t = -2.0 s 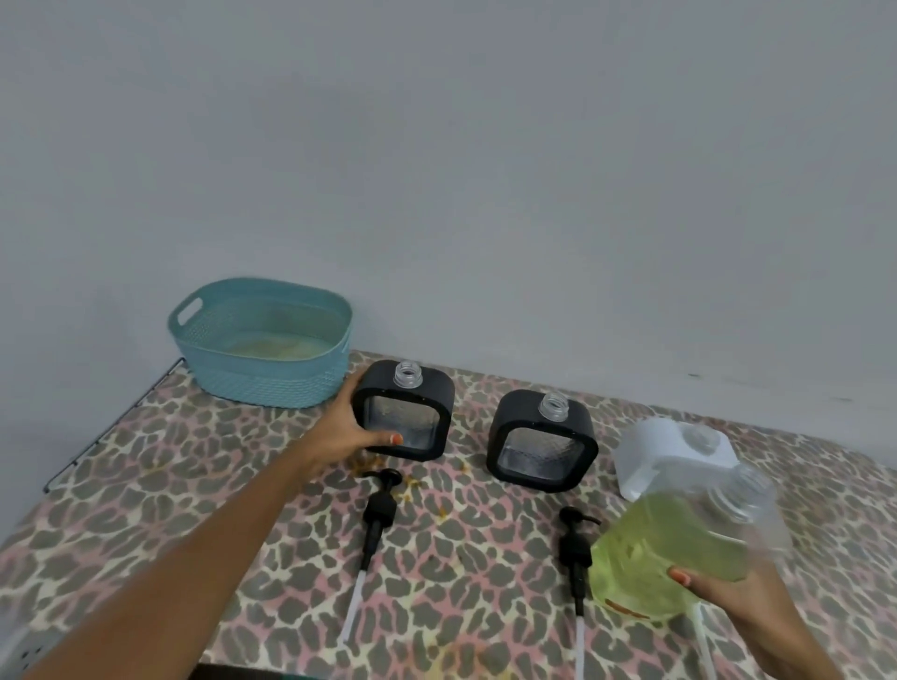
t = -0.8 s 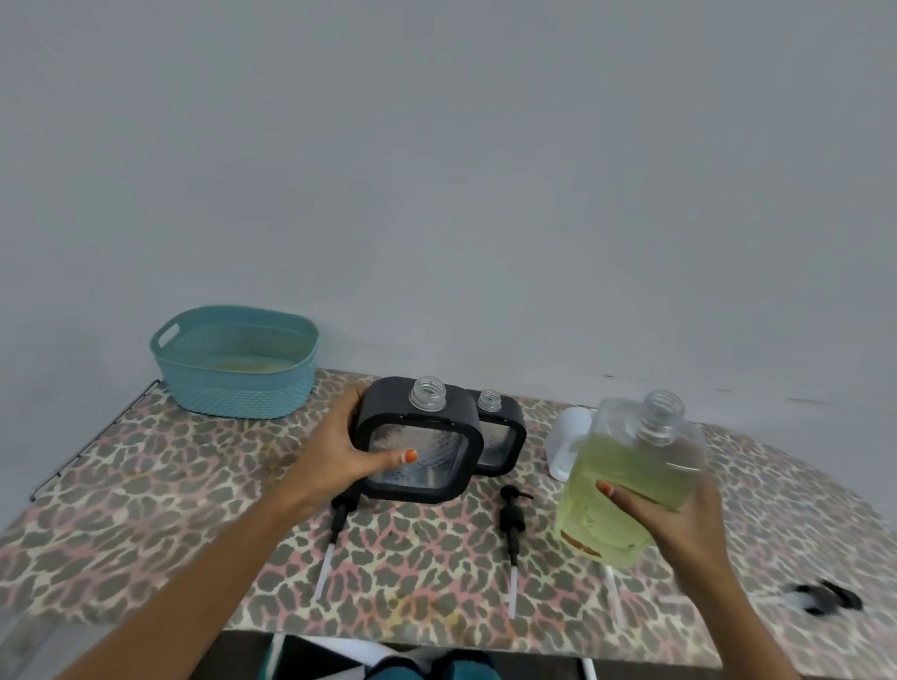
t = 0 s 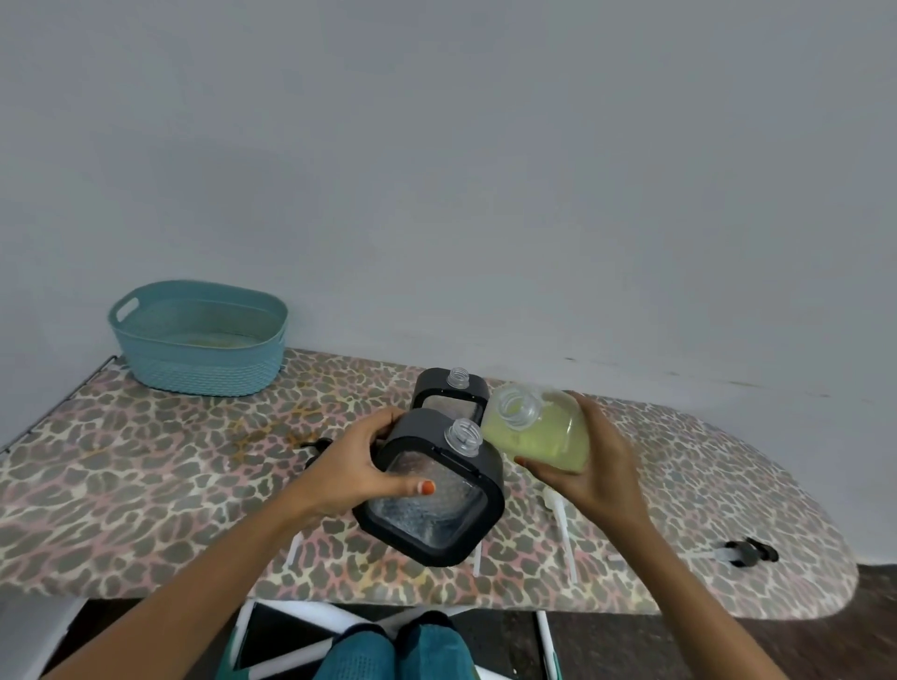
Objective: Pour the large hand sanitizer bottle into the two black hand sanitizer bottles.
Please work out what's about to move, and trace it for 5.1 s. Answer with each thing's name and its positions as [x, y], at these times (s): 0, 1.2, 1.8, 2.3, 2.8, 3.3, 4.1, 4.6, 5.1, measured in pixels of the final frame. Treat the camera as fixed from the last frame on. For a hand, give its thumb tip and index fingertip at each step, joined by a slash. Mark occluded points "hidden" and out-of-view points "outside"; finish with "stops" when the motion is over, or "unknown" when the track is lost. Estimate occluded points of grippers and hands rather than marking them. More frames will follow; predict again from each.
large clear sanitizer bottle: [541, 428] [528, 408] [532, 404] [534, 403] [536, 402] [539, 399] [544, 395] stops
black square sanitizer bottle: [430, 488] [407, 475] [407, 475] [408, 477] stops
left hand: [441, 486]/[435, 423] [417, 472]/[416, 413] [416, 476]/[413, 417] [418, 475]/[415, 418] [421, 475]/[418, 416] [423, 476]/[419, 417] [425, 477]/[420, 421] stops
right hand: [519, 458]/[550, 391] [499, 425]/[518, 364] [497, 422]/[515, 362] [499, 420]/[515, 362] [501, 421]/[515, 362] [507, 413]/[518, 360] [519, 406]/[524, 356] stops

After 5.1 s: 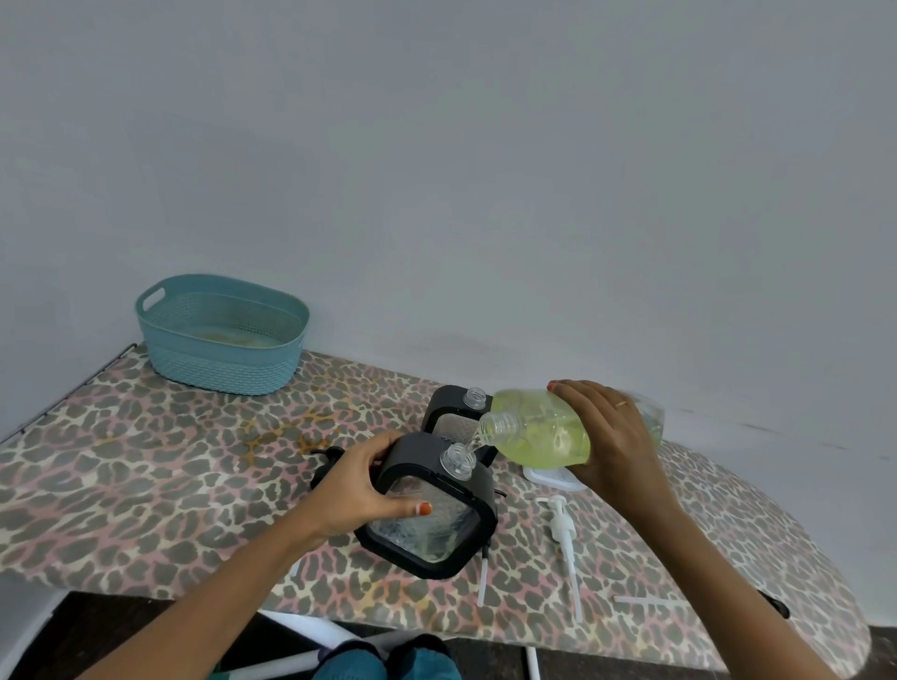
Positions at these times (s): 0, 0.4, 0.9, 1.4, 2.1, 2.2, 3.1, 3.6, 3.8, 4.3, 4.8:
large clear sanitizer bottle: [569, 425] [571, 425] [571, 424] [573, 423] [577, 423] [578, 423] [583, 422] [585, 421] [587, 420] stops
black square sanitizer bottle: [426, 506] [426, 508] [428, 510] [428, 511] [428, 513] [428, 513] [433, 516] [432, 516] [432, 516] [436, 519] [440, 518]
left hand: [441, 506]/[432, 444] [441, 514]/[433, 449] [442, 514]/[435, 450] [441, 513]/[433, 451] [442, 515]/[431, 454] [442, 515]/[431, 454] [444, 520]/[432, 454] stops
right hand: [546, 433]/[552, 384] [547, 432]/[552, 384] [544, 430]/[552, 383] [542, 432]/[556, 382] [550, 438]/[559, 383] [550, 437]/[559, 382] [558, 439]/[565, 382] [564, 436]/[566, 379] [566, 437]/[567, 379] [568, 436]/[571, 379] [574, 435]/[574, 379]

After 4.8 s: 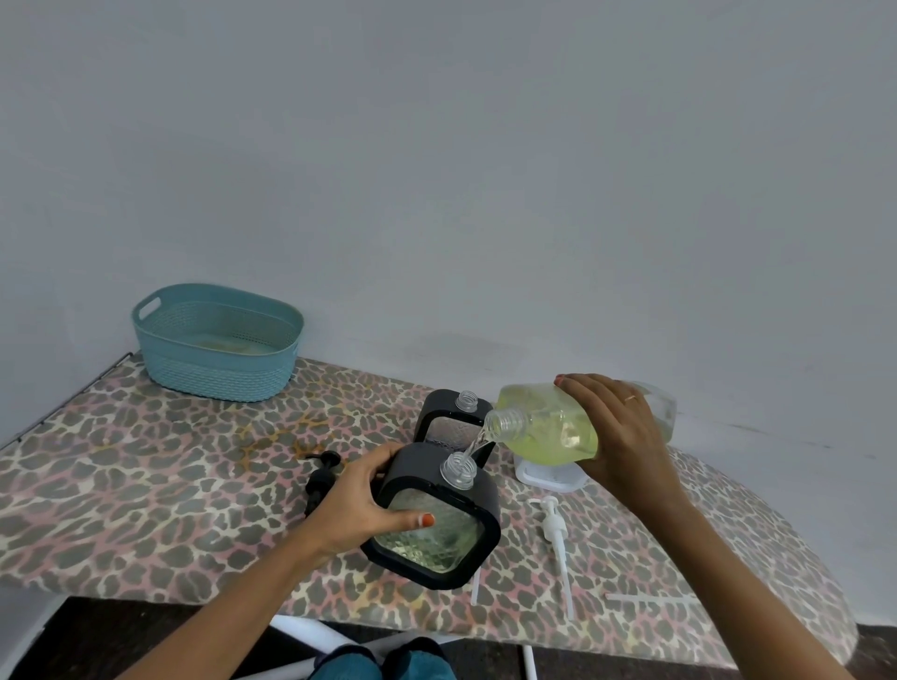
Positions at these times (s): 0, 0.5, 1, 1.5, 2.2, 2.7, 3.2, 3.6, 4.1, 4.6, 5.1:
large clear sanitizer bottle: [579, 421] [580, 421] [583, 421] [586, 419] [579, 430] [556, 447] [560, 479] [566, 514] stops
black square sanitizer bottle: [432, 516] [434, 516] [437, 515] [439, 515] [444, 518] [440, 516] [406, 448] [376, 396] [354, 403] stops
left hand: [440, 520]/[429, 456] [445, 519]/[432, 457] [445, 517]/[430, 456] [447, 516]/[432, 454] [452, 518]/[438, 456] [448, 517]/[437, 456] [406, 452]/[392, 408] [369, 402]/[358, 363] [347, 408]/[339, 369] [346, 408]/[328, 369] [400, 379]/[392, 345]
right hand: [561, 434]/[560, 380] [564, 435]/[560, 382] [569, 435]/[564, 382] [565, 434]/[566, 379] [552, 443]/[558, 389] [524, 468]/[542, 404] [527, 484]/[576, 439] [534, 510]/[584, 499] unknown

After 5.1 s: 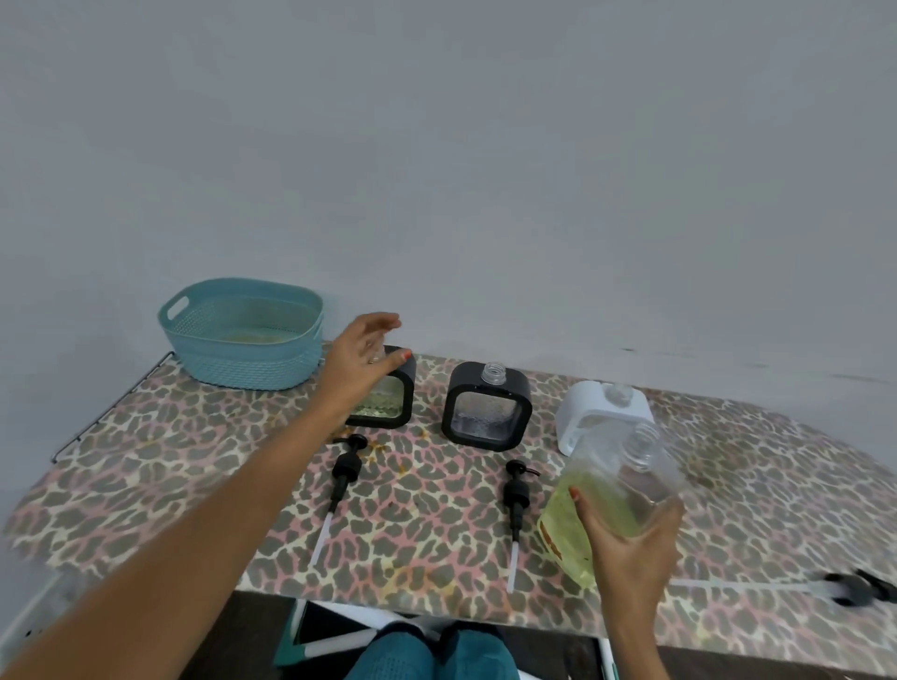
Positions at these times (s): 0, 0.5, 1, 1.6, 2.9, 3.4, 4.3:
large clear sanitizer bottle: [610, 498] [610, 502] [612, 501] [604, 479] [537, 442] [550, 434] [559, 424]
black square sanitizer bottle: [486, 407] [488, 405] [485, 397] [400, 457] [399, 518] stops
left hand: [411, 356]/[399, 320] [488, 413]/[465, 352] [486, 404]/[468, 363] [409, 467]/[402, 391] [412, 510]/[419, 449] [418, 509]/[424, 445] [425, 511]/[424, 445]
right hand: [570, 495]/[631, 476] [574, 495]/[644, 472] [573, 499]/[640, 477] [555, 478]/[628, 440] [504, 455]/[526, 394] [524, 449]/[530, 387] [544, 450]/[528, 386]

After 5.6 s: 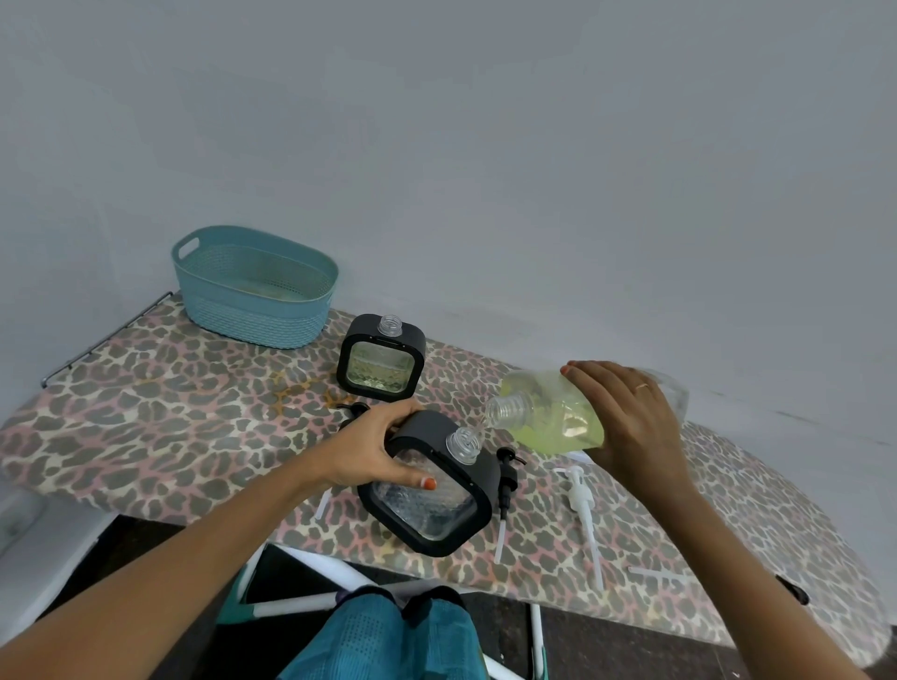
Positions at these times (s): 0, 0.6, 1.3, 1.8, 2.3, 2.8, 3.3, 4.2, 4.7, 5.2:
large clear sanitizer bottle: [587, 408] [589, 407] [591, 407] [595, 406] [598, 405] [601, 404] [607, 404] [609, 404] stops
right hand: [564, 426]/[565, 368] [565, 429]/[567, 367] [572, 418]/[569, 366] [582, 420]/[572, 365] [587, 417]/[575, 364] [589, 418]/[579, 364] [595, 419]/[583, 363] [601, 419]/[587, 363] [606, 417]/[590, 363] [612, 415]/[592, 362]

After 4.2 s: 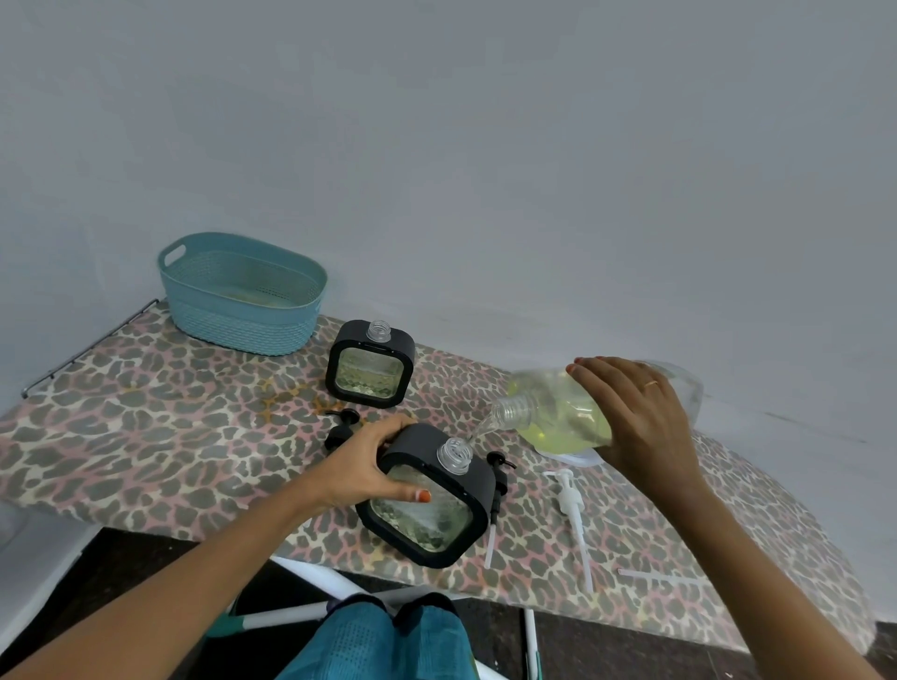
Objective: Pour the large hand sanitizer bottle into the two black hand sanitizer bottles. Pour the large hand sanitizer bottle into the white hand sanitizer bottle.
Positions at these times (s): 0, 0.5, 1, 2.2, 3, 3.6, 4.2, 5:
large clear sanitizer bottle: [596, 407] [599, 406] [601, 405] [605, 408] [574, 436] [586, 483] [596, 500] [595, 499]
black square sanitizer bottle: [425, 495] [426, 496] [427, 497] [430, 501] [445, 496] [472, 417] [487, 397] [493, 403]
left hand: [436, 494]/[436, 435] [438, 496]/[437, 437] [439, 499]/[437, 437] [441, 504]/[432, 438] [455, 499]/[450, 433] [479, 420]/[463, 377] [489, 395]/[472, 358] [500, 401]/[473, 331]
right hand: [588, 421]/[573, 366] [593, 420]/[575, 366] [599, 417]/[577, 365] [603, 420]/[582, 368] [553, 461]/[558, 395] [549, 480]/[607, 447] [560, 493]/[618, 472] [561, 494]/[621, 468]

